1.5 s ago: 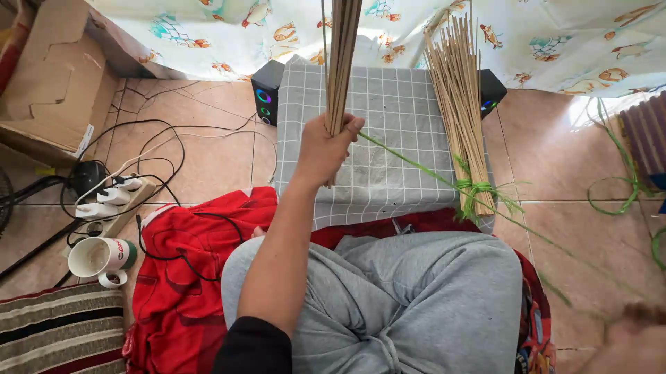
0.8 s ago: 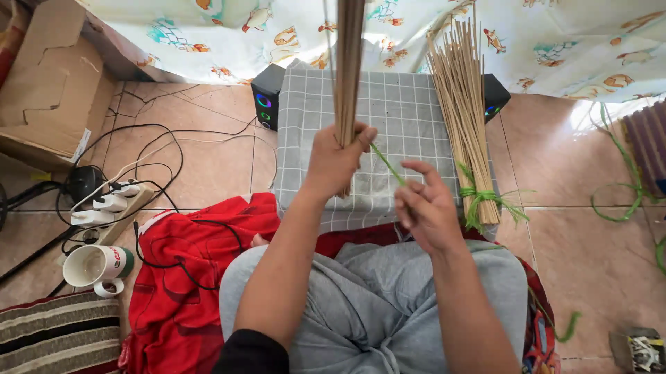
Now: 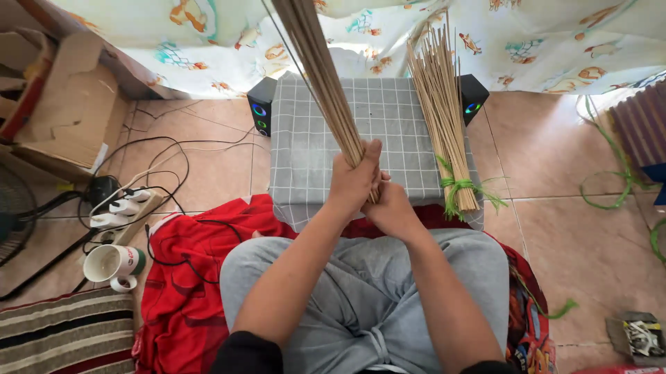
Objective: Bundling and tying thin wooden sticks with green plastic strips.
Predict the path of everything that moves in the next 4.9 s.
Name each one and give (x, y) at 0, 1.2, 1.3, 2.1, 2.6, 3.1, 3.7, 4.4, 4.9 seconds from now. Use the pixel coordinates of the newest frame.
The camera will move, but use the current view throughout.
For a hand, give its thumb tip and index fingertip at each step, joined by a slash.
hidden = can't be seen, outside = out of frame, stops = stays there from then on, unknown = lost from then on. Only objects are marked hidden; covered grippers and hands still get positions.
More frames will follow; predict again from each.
bundle of thin wooden sticks: (325, 83) (281, 230) (287, 234) (300, 249) (204, 189) (220, 222) (233, 221) (201, 211) (242, 221)
green plastic strip: hidden (434, 180) (425, 184) (395, 199) (392, 217) (397, 205) (401, 209) (389, 210) (409, 223)
left hand: (378, 137)/(373, 167) (389, 235)/(381, 224) (398, 238)/(396, 222) (382, 240)/(390, 229) (353, 188)/(356, 188) (362, 200)/(366, 207) (369, 200)/(367, 209) (362, 194)/(357, 185) (379, 220)/(377, 219)
right hand: (362, 204)/(365, 209) (434, 198)/(445, 163) (424, 203)/(430, 185) (408, 232)/(396, 237) (439, 256)/(431, 246) (398, 238)/(389, 237) (395, 244)/(393, 248) (429, 277)/(418, 268) (409, 269)/(408, 274)

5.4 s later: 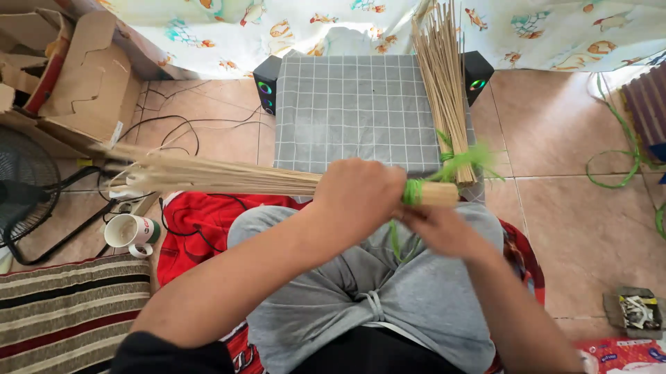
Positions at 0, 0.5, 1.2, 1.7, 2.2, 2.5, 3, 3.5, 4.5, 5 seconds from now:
bundle of thin wooden sticks: (276, 181) (228, 170) (278, 193) (297, 188) (262, 172) (280, 185) (323, 249) (337, 198) (336, 197) (334, 191)
green plastic strip: (412, 192) (413, 197) (405, 185) (418, 190) (408, 210) (386, 158) (393, 160) (378, 126) (370, 104) (375, 107)
left hand: (378, 181)/(377, 188) (387, 187)/(378, 194) (374, 182)/(372, 187) (384, 176)/(384, 178) (383, 191)/(385, 177) (361, 166)/(363, 159) (382, 179)/(379, 144) (371, 111)/(377, 117) (368, 97)/(371, 109) (377, 98)/(379, 100)
right hand: (403, 219)/(394, 222) (441, 201)/(431, 195) (395, 212)/(394, 217) (416, 186)/(415, 191) (430, 161)/(427, 169) (396, 187)/(397, 205) (424, 157)/(415, 172) (399, 108)/(387, 118) (376, 116)/(374, 110) (368, 115)/(361, 116)

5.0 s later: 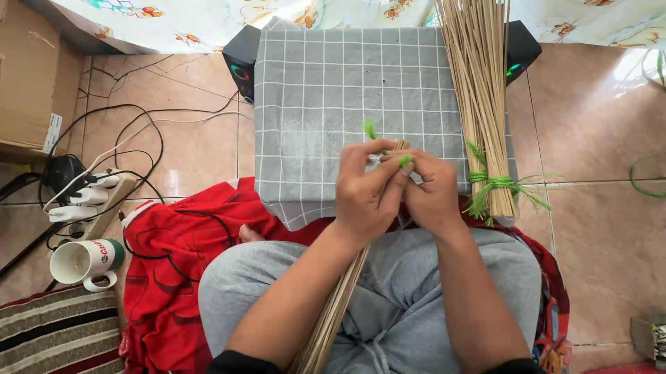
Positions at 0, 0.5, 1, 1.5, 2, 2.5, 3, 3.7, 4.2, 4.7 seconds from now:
bundle of thin wooden sticks: (349, 278) (342, 271) (345, 273) (347, 275) (343, 277) (342, 274) (343, 271) (339, 275) (372, 312) (482, 159)
green plastic strip: (403, 161) (383, 175) (392, 172) (400, 172) (395, 174) (390, 169) (390, 174) (384, 180) (503, 206) (527, 284)
left hand: (409, 161)/(411, 159) (371, 156)/(364, 167) (386, 173)/(394, 175) (394, 175)/(398, 164) (387, 179)/(391, 178) (388, 169)/(397, 175) (389, 169)/(394, 170) (372, 151)/(367, 164) (341, 150)/(346, 142) (282, 150)/(289, 143)
right hand: (390, 162)/(382, 165) (379, 176)/(378, 173) (399, 165)/(396, 162) (408, 159)/(407, 160) (406, 175)/(417, 148) (393, 174)/(393, 163) (404, 168)/(404, 175) (411, 187)/(418, 203) (495, 214)/(491, 211) (502, 266)/(525, 252)

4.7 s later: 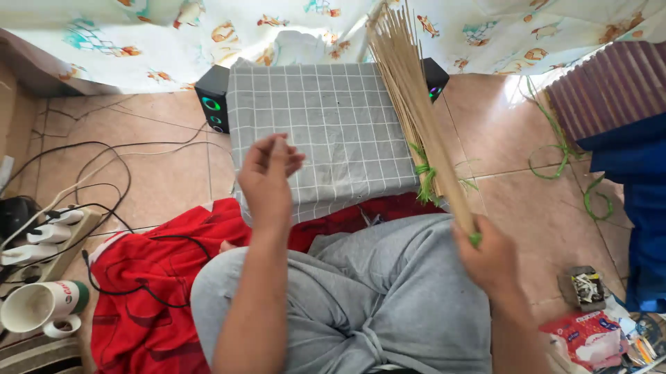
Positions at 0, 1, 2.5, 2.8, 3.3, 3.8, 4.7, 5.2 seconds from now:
bundle of thin wooden sticks: (429, 135) (407, 108) (347, 126) stops
green plastic strip: (475, 240) (414, 170) hidden hidden (366, 188) stops
bundle of thin wooden sticks: hidden hidden (388, 141) (291, 100) (266, 112) (263, 113) (270, 122) (269, 123)
green plastic strip: hidden hidden (421, 242) (363, 200) (342, 201) (342, 200) (346, 202) (347, 206)
left hand: (278, 142)/(281, 139) outside (392, 178)/(379, 152) (339, 123)/(337, 122) (319, 126)/(326, 116) (322, 136)/(319, 118) (314, 142)/(309, 135) (316, 144)/(311, 130)
right hand: (454, 231)/(468, 219) (395, 191)/(389, 172) (410, 208)/(411, 203) (360, 213)/(364, 174) (393, 177)/(376, 168) (356, 194)/(353, 194) (360, 191)/(352, 193) (390, 205)/(369, 178)

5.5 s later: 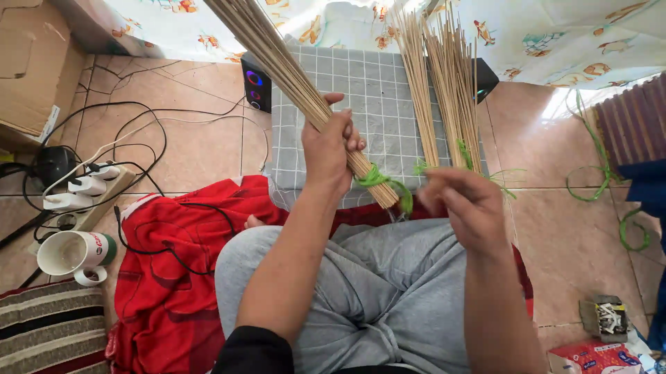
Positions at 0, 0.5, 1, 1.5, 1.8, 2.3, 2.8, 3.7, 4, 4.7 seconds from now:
bundle of thin wooden sticks: (302, 91) (224, 90) (207, 96) (205, 95) (226, 94) (223, 98) (197, 114) (349, 102) (342, 105) (338, 106)
green plastic strip: (375, 179) (368, 157) (341, 148) (353, 152) (369, 166) (371, 163) (428, 117) (399, 129) stops
left hand: (347, 113)/(339, 95) (317, 108)/(302, 97) (281, 100)/(272, 95) (293, 104)/(279, 99) (313, 112)/(300, 108) (301, 101)/(287, 101) (259, 104)/(245, 102) (374, 135)/(352, 122) (349, 129)/(324, 106) (330, 132)/(312, 112)
right hand: (447, 195)/(429, 171) (410, 201)/(401, 201) (547, 189)/(536, 187) (499, 168)/(496, 135) (352, 173)/(353, 144) (350, 167)/(350, 134) (443, 96)/(439, 87) (350, 197)/(341, 196) (351, 168)/(333, 176) (357, 176)/(354, 202)

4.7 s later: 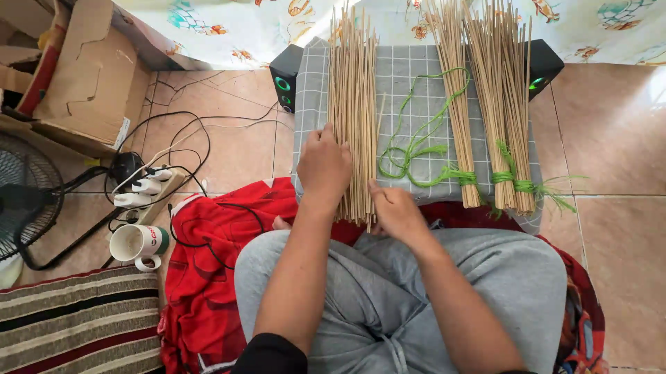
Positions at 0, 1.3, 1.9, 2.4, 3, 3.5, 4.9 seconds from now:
bundle of thin wooden sticks: (354, 119) (357, 107) (356, 110) (353, 111) (354, 110) (350, 113) (330, 125)
bundle of thin wooden sticks: (515, 114) (522, 115) (519, 114) (519, 114) (517, 113) (558, 128) (292, 125)
green plastic strip: (524, 186) (524, 186) (524, 186) (524, 186) (553, 197) (586, 210) (389, 217)
left hand: (344, 146)/(328, 126) (382, 154)/(379, 122) (378, 157)/(377, 127) (387, 154)/(369, 121) (377, 155)/(371, 123) (401, 155)/(385, 119) (357, 137)/(356, 130)
right hand: (372, 191)/(369, 217) (520, 168)/(533, 158) (389, 200)/(432, 152) (364, 225)/(378, 171) (521, 178)/(538, 168) (564, 202)/(578, 183) (378, 233)/(370, 236)

